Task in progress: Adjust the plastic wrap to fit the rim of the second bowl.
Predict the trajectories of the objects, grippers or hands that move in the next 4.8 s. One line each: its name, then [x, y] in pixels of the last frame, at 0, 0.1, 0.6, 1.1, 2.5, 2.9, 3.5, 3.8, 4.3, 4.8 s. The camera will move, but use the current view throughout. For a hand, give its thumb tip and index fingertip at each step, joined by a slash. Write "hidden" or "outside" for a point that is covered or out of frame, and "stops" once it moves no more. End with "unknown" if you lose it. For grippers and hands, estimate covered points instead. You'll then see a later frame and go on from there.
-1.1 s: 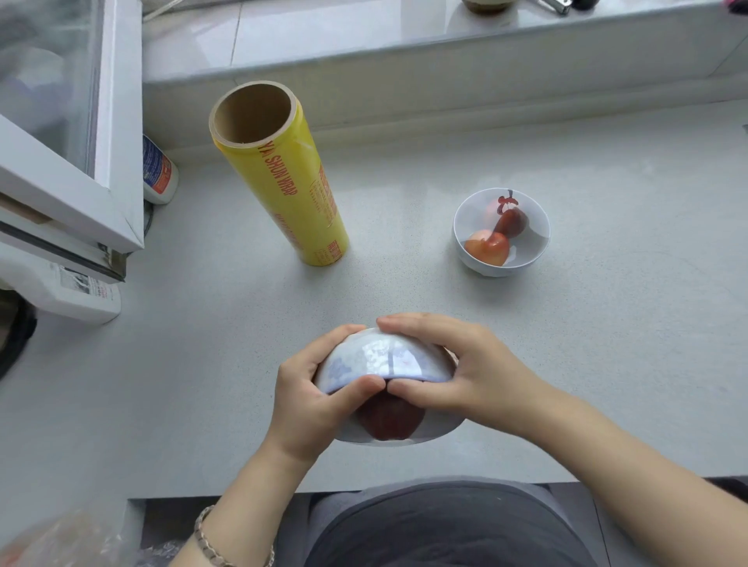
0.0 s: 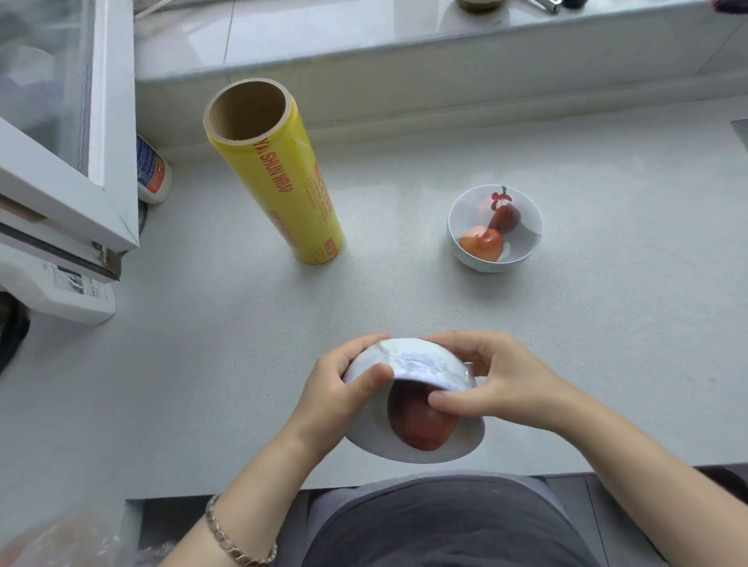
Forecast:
plastic-wrapped white bowl with one red fruit: [414, 400] [418, 404] [394, 384] [391, 392] [420, 409] [410, 398] [410, 373] [408, 376] [409, 388] [414, 399]
left hand: [395, 375]/[398, 340] [402, 392]/[397, 345] [404, 371]/[376, 332] [412, 382]/[383, 341] [431, 398]/[409, 351] [409, 369]/[370, 301] [383, 324]/[389, 324] [400, 343]/[394, 325] [414, 367]/[406, 339] [422, 374]/[418, 346]
right hand: [427, 402]/[408, 352] [424, 403]/[411, 351] [396, 343]/[397, 337] [404, 345]/[409, 360] [408, 343]/[422, 336] [390, 338]/[361, 337] [431, 342]/[417, 311] [423, 331]/[421, 322] [423, 314]/[433, 337] [402, 333]/[431, 349]

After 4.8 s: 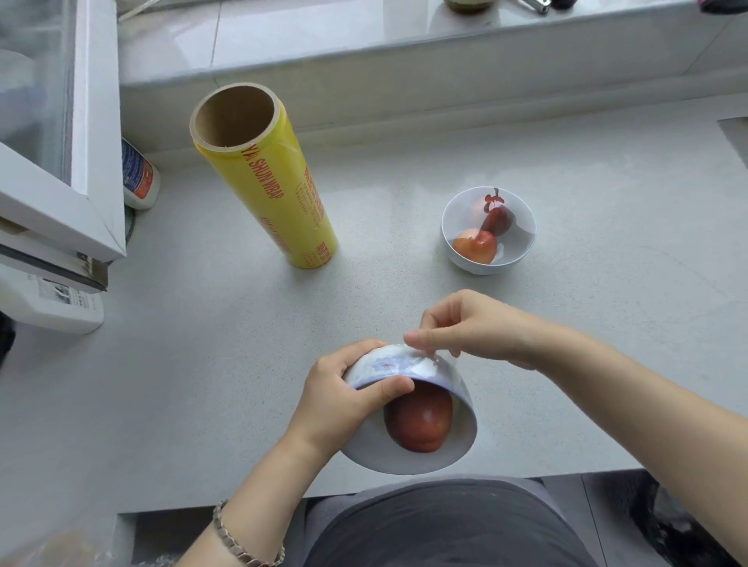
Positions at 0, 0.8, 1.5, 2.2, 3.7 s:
plastic-wrapped white bowl with one red fruit: [410, 408] [412, 398] [397, 390] [396, 401] [393, 244]
left hand: [417, 383]/[413, 354] [406, 395]/[403, 344] [379, 375]/[371, 332] [392, 393]/[388, 351] [340, 304]/[344, 316]
right hand: [397, 340]/[427, 356] [389, 337]/[413, 340] [423, 316]/[391, 349] [417, 323]/[408, 325] [416, 262]/[429, 254]

